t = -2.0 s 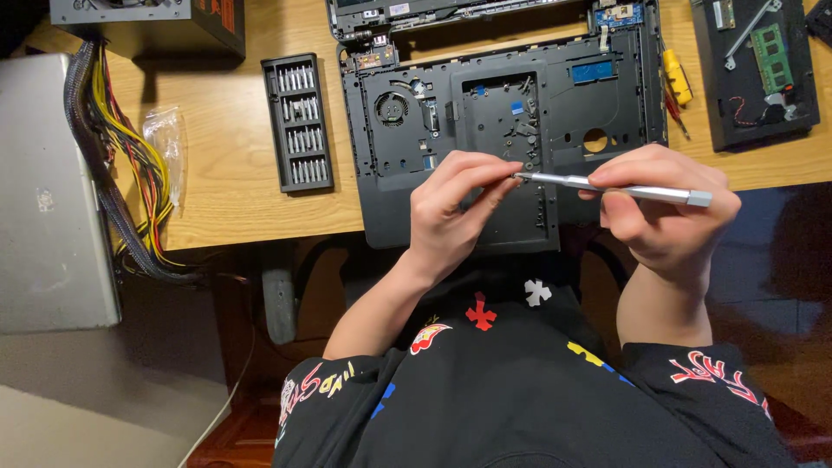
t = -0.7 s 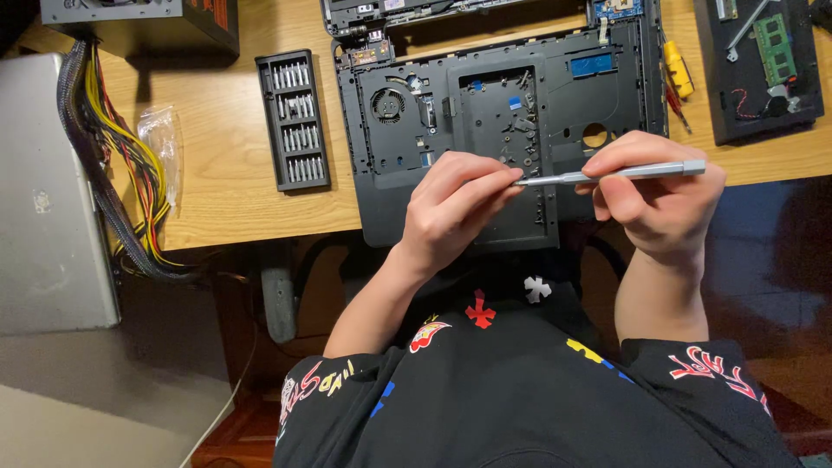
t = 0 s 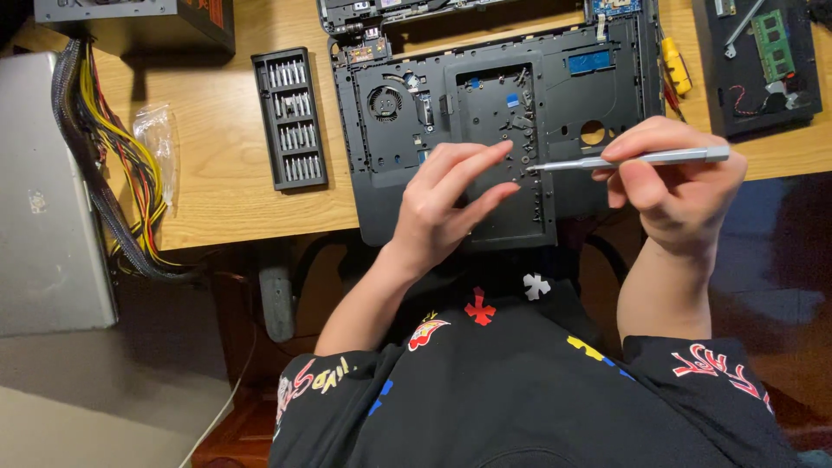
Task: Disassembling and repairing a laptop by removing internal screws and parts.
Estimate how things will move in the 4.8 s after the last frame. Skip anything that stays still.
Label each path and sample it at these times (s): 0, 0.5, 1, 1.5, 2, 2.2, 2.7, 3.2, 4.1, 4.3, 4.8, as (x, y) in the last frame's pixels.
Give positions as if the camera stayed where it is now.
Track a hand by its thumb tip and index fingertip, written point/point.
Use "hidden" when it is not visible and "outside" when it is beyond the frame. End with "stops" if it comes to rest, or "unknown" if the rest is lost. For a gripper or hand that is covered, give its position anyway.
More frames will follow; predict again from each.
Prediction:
silver precision screwdriver: (632, 160) (692, 144) (686, 143) (690, 134) (694, 140) (681, 153) (611, 181) (669, 144) (574, 200) (571, 198) (577, 190)
black tray of screws: (501, 146) (501, 146) (516, 141) (522, 138) (522, 138) (522, 138) (545, 113) (617, 82) (617, 106) stops
left hand: (510, 191)/(504, 145) (473, 207)/(470, 163) (498, 170)/(493, 152) (490, 178)/(487, 175) (493, 169)/(491, 163) (523, 187)/(522, 175) (523, 200)/(526, 195) (590, 159)/(590, 151) (464, 190)/(468, 184) (461, 189)/(464, 178) (474, 189)/(481, 179)
right hand: (630, 157)/(615, 161) (695, 136)/(681, 139) (682, 137)/(672, 137) (696, 129)/(682, 131) (696, 136)/(680, 129) (690, 144)/(673, 146) (611, 171)/(595, 189) (679, 128)/(654, 143) (572, 204)/(558, 193) (572, 202)/(558, 193) (576, 195)/(559, 186)

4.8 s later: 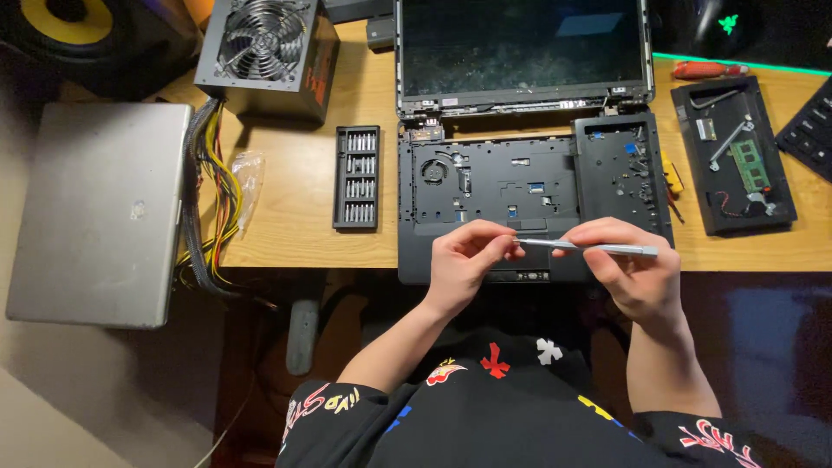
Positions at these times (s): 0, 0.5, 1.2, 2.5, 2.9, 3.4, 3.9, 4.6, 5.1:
silver precision screwdriver: (588, 246) (579, 246) (576, 244) (545, 223) (546, 226) (547, 219) (496, 145) (439, 131) (411, 140)
left hand: (505, 241)/(511, 235) (495, 228)/(505, 222) (494, 228)/(506, 226) (495, 227)/(496, 212) (494, 226)/(496, 211) (499, 228)/(502, 208) (422, 186)/(414, 168) (422, 188)/(414, 164) (415, 198)/(414, 164)
right hand: (587, 250)/(574, 241) (580, 252)/(568, 238) (576, 251)/(564, 237) (559, 229)/(561, 224) (559, 232)/(564, 226) (566, 226)/(571, 222) (502, 144)/(507, 128) (442, 134)/(441, 127) (415, 136)/(416, 126)

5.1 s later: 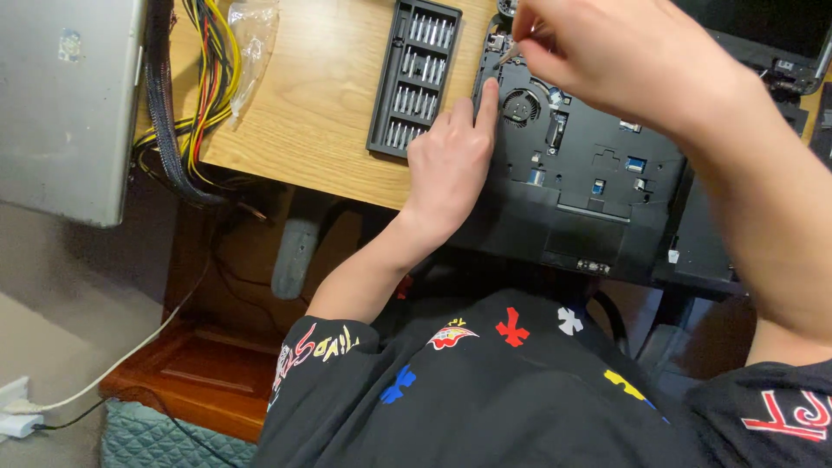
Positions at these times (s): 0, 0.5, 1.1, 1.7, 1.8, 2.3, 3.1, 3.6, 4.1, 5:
silver precision screwdriver: (517, 49) (520, 29) (527, 29) hidden hidden hidden (528, 25) (527, 30) (526, 35) hidden
left hand: (470, 126)/(488, 77) (476, 126)/(494, 78) (481, 120)/(497, 73) (489, 114)/(499, 75) (490, 115)/(500, 75) (488, 117)/(501, 76) (492, 113)/(497, 77) stops
right hand: (529, 45)/(533, 27) (511, 46)/(530, 13) (519, 38)/(534, 9) (516, 37)/(542, 8) (524, 41)/(551, 6) (505, 43)/(543, 18) (517, 40)/(558, 17) (495, 38)/(546, 29) (521, 48)/(544, 15) (519, 45)/(555, 22)

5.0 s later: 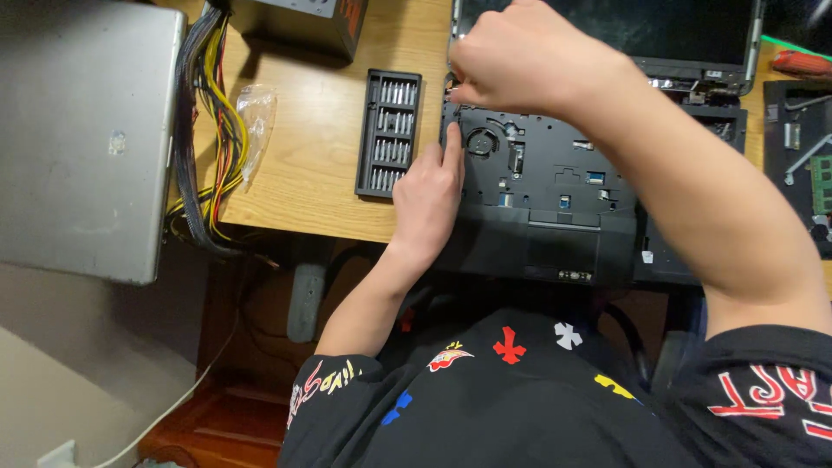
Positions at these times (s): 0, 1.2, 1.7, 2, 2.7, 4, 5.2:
left hand: (456, 153)/(453, 125) (444, 163)/(449, 124) (447, 163)/(450, 123) (445, 164)/(449, 124) (449, 162)/(449, 126) (443, 166)/(450, 124) (452, 161)/(452, 126)
right hand: (461, 99)/(487, 79) (454, 97)/(457, 75) (447, 96)/(466, 81) (458, 96)/(465, 81) (458, 103)/(456, 79) (455, 102)/(463, 81) (462, 101)/(472, 86)

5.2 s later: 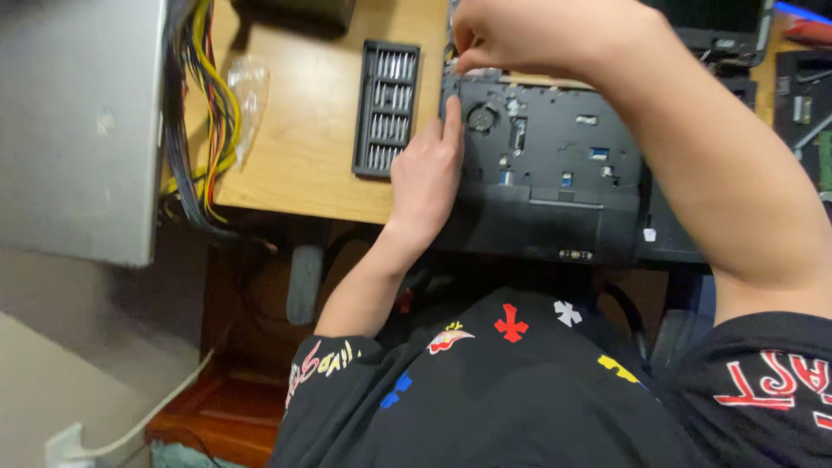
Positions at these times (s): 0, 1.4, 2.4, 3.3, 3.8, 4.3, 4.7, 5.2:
silver precision screwdriver: hidden (724, 236) (789, 220) (771, 215) (728, 200) (701, 226) (724, 220) (678, 217)
left hand: (450, 133)/(450, 94) (667, 190)/(661, 183) (683, 123)/(684, 123) (683, 134)/(677, 133) (694, 262)/(716, 245) (670, 274)/(675, 262) (686, 265)/(690, 268) (655, 251)/(656, 244)
right hand: (460, 65)/(470, 49) (726, 239)/(734, 230) (823, 216)/(803, 214) (791, 225)/(779, 222) (720, 253)/(722, 222) (694, 270)/(693, 256) (711, 261)/(713, 246) (665, 242)/(682, 236)

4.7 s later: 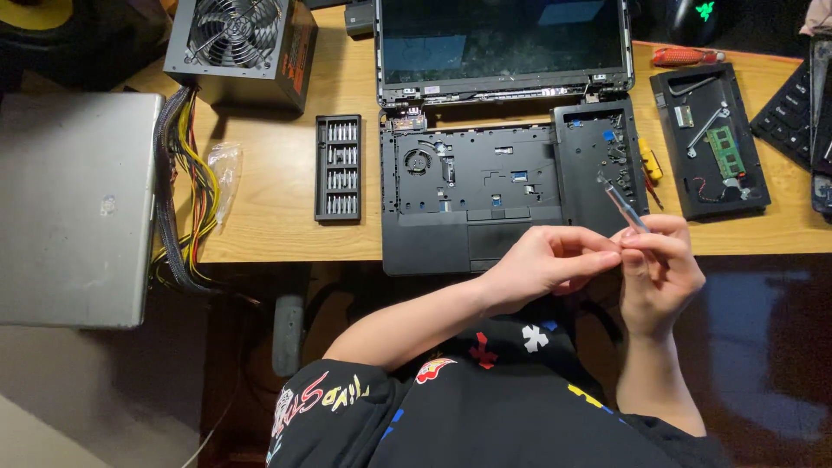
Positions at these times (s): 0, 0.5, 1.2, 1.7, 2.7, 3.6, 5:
silver precision screwdriver: (629, 214) (598, 221) (600, 243) (586, 248) (581, 247) (592, 249) (554, 197)
left hand: (608, 258)/(619, 262) (581, 251)/(585, 247) (531, 227)/(534, 227) (518, 226)/(524, 223) (525, 240)/(526, 234) (540, 250)/(541, 238) (474, 274)/(458, 270)
right hand: (627, 251)/(631, 239) (596, 245)/(604, 236) (609, 244)/(618, 234) (590, 254)/(592, 241) (588, 254)/(586, 248) (603, 251)/(602, 240) (561, 195)/(570, 181)

